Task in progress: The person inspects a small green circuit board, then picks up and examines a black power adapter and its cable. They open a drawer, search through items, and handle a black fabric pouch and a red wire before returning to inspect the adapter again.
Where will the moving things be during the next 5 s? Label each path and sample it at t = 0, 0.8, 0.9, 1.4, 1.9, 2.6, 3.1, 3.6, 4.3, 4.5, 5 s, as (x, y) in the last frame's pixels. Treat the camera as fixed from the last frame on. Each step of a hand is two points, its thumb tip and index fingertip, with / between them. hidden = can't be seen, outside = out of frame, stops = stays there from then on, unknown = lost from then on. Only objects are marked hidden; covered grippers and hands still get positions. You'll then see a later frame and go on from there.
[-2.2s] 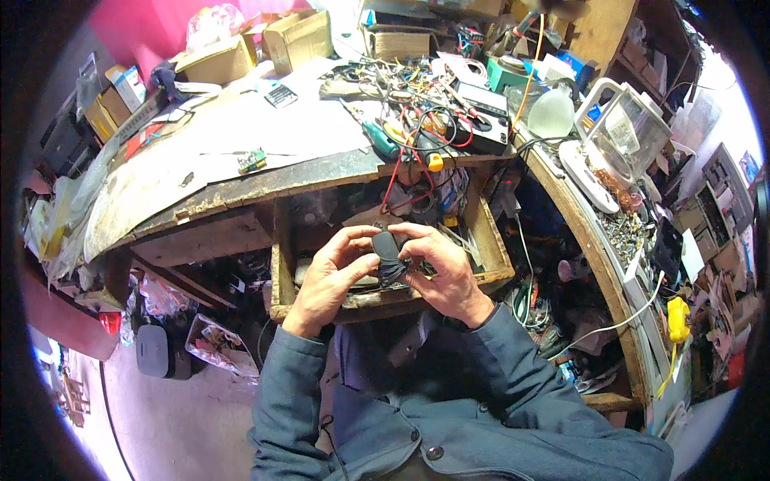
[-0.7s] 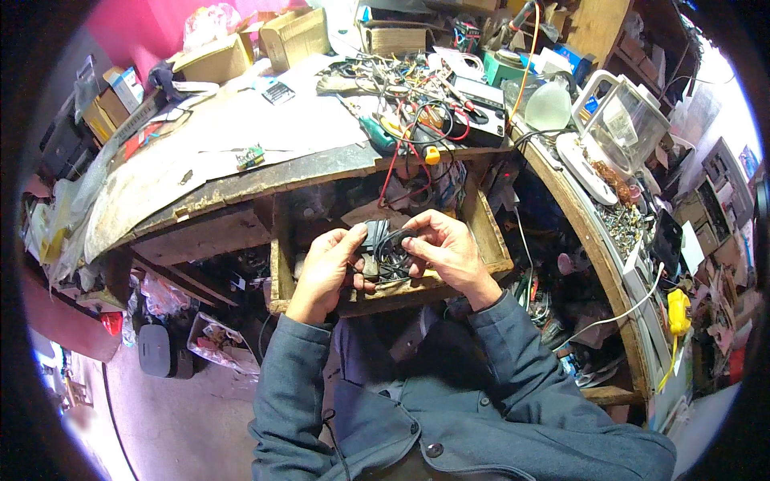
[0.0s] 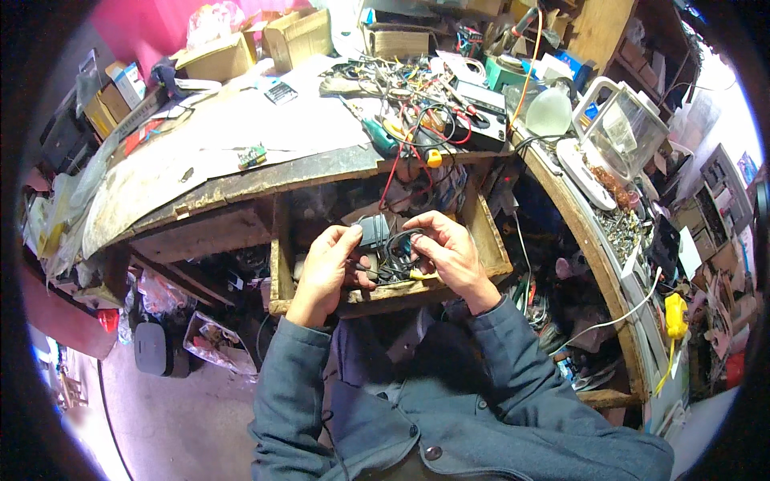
black power adapter with cable: (373, 231) (339, 215) (329, 211) (303, 214) (299, 216) (335, 227) (327, 222) (340, 223) (355, 238) (389, 217) (579, 169)
left hand: (356, 225)/(363, 237) (320, 216)/(334, 215) (309, 216)/(323, 213) (285, 219)/(299, 209) (286, 218)/(298, 212) (343, 230)/(323, 210) (329, 240)/(316, 213) (329, 230)/(322, 211) (332, 243)/(329, 208) (362, 268)/(356, 258) (348, 234)/(341, 216)
right hand: (414, 237)/(408, 229) (492, 203)/(494, 194) (504, 204)/(506, 193) (505, 206)/(502, 195) (566, 192)/(567, 182) (586, 176)/(583, 162) (412, 230)/(388, 207) (381, 227)/(377, 212) (363, 251)/(360, 232) (420, 211)/(396, 205) (621, 176)/(591, 146)

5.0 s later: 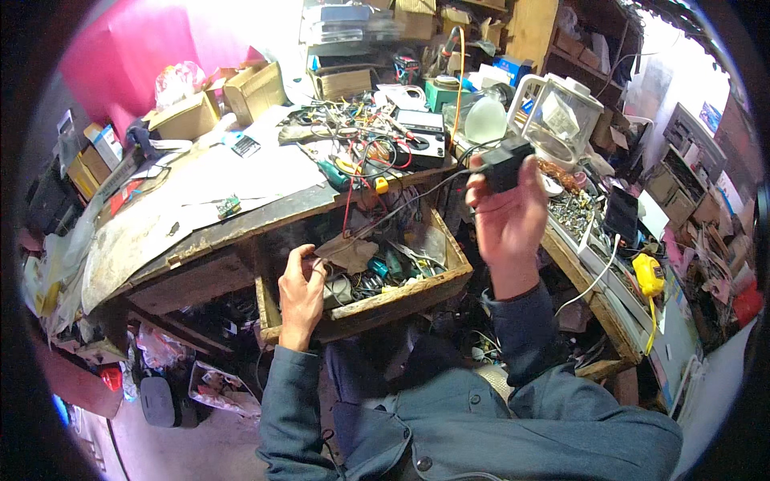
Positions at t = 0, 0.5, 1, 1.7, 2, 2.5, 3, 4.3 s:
black power adapter with cable: (505, 166) (509, 177) (483, 216) (467, 226) (488, 215) (475, 215) (455, 240) hidden
left hand: (319, 264)/(311, 249) (312, 252)/(302, 241) (289, 291)/(300, 276) (323, 273)/(316, 270) (226, 232)/(224, 224) (290, 269)/(294, 264) (304, 267)/(306, 267) (332, 277)/(327, 274)
right hand: (539, 162)/(507, 144) (520, 170)/(513, 167) (487, 208)/(484, 207) (459, 230)/(462, 223) (482, 212)/(484, 211) (467, 222)/(478, 214) (447, 257)/(461, 242) (450, 249)/(455, 239)

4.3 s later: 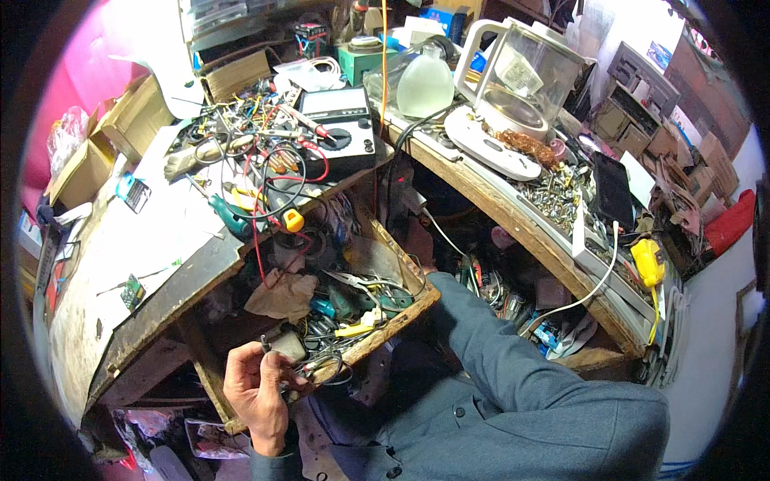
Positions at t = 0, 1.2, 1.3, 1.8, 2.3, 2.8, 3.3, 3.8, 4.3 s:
red multimeter test probe: (307, 123) (307, 123) (307, 123) (307, 123) (299, 118) (291, 114) (289, 97) (299, 115) (318, 107)
black multimeter test probe: hidden hidden hidden hidden hidden (297, 123) (292, 104) (296, 114) (312, 117)
left hand: (270, 352)/(265, 347) (252, 337)/(256, 338) (254, 339)/(258, 341) (259, 334)/(263, 338) (259, 335)/(263, 339) (266, 332)/(268, 334) (264, 336)/(265, 339) stops
right hand: (401, 238)/(405, 225) (431, 235)/(421, 232) (401, 223)/(391, 216) (311, 107)/(321, 99) (289, 122)/(288, 110) (301, 142)/(318, 134) (301, 119)/(316, 106) (322, 124)/(328, 119) (334, 144)/(330, 128)

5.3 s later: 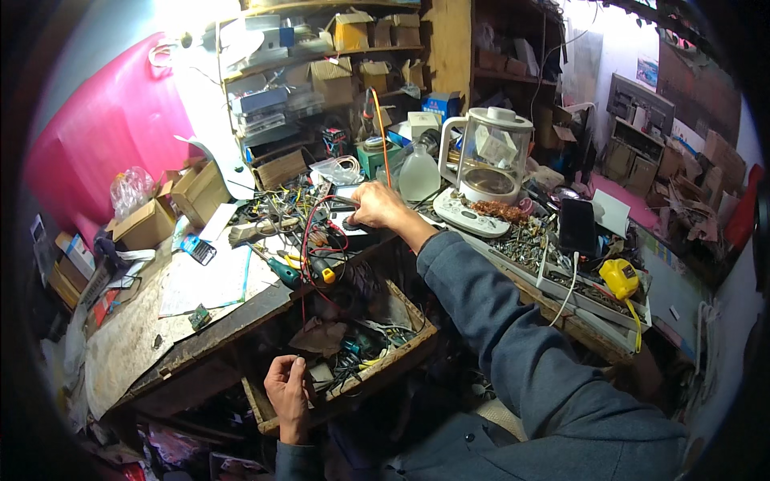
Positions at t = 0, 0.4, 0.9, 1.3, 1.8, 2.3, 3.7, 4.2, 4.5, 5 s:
red multimeter test probe: (343, 201) (369, 280) (331, 331) (329, 345) (370, 266) (313, 316) (309, 320) (309, 320) (308, 317) (285, 318)
black multimeter test probe: (340, 198) (350, 269) (307, 324) (310, 333) (308, 338) (339, 352) (327, 379) (325, 381) (325, 381) (318, 372)
left hand: (299, 358)/(301, 363) (297, 356)/(298, 350) (291, 355)/(293, 350) (291, 355)/(294, 351) (286, 356)/(292, 353) (313, 362)/(316, 358) (312, 364)/(315, 363) (312, 364)/(314, 362) (313, 365)/(314, 364) (300, 362)/(303, 360)
right hand: (352, 222)/(359, 211) (341, 229)/(344, 256) (317, 301)/(317, 303) (315, 314)/(318, 316) (367, 275)/(376, 271) (310, 313)/(315, 312) (300, 331)/(311, 328) (299, 329)/(311, 327) (298, 329)/(309, 327) (317, 325)/(328, 325)

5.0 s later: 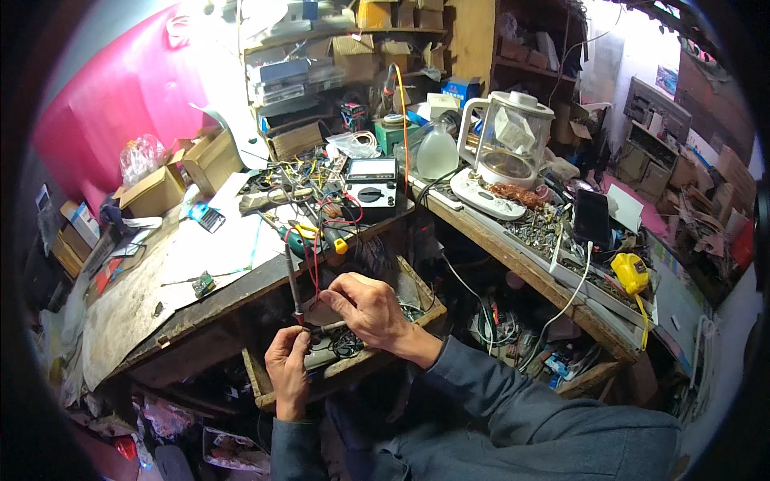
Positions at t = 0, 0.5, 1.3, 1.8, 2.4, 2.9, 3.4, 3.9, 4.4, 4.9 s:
red multimeter test probe: (294, 286) (291, 288) (295, 285) (296, 287) (298, 288) (300, 287) (301, 289) (304, 288) (305, 288) (273, 292)
black multimeter test probe: (322, 345) (339, 328) (337, 331) (338, 331) (339, 331) (340, 330) (341, 331) (341, 330) (340, 321) (292, 313)
right hand: (327, 295)/(338, 296) (360, 295)/(367, 303) (353, 314)/(362, 312) (351, 325)/(361, 318) (352, 331)/(354, 308) (351, 332)/(347, 298) (352, 333)/(346, 315) (352, 334)/(351, 323) (349, 325)/(351, 319) (307, 322)/(309, 313)

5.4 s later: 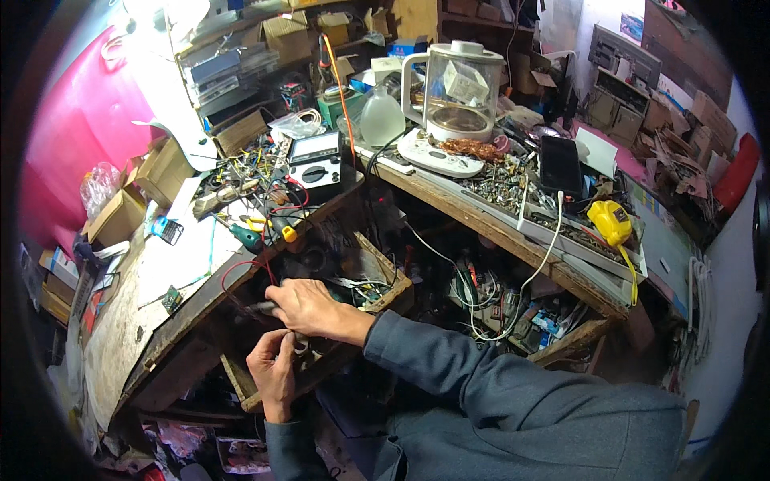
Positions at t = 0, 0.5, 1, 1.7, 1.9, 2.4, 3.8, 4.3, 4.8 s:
black multimeter test probe: (265, 307) (312, 320) (312, 320) (312, 320) (312, 320) (312, 320) hidden hidden hidden
left hand: (288, 336)/(290, 336) (277, 326)/(281, 327) (280, 327)/(281, 327) (279, 324)/(281, 325) (281, 322)/(282, 322) (283, 322)/(285, 323) (229, 335)/(242, 326) (254, 351)/(240, 329) (253, 354)/(242, 329)
right hand: (275, 307)/(277, 295) (421, 264)/(418, 258) (404, 265)/(410, 253) (404, 275)/(408, 265) (407, 281)/(409, 271) (421, 296)/(424, 286) (263, 338)/(252, 324) (272, 347)/(254, 320) (271, 348)/(258, 326)

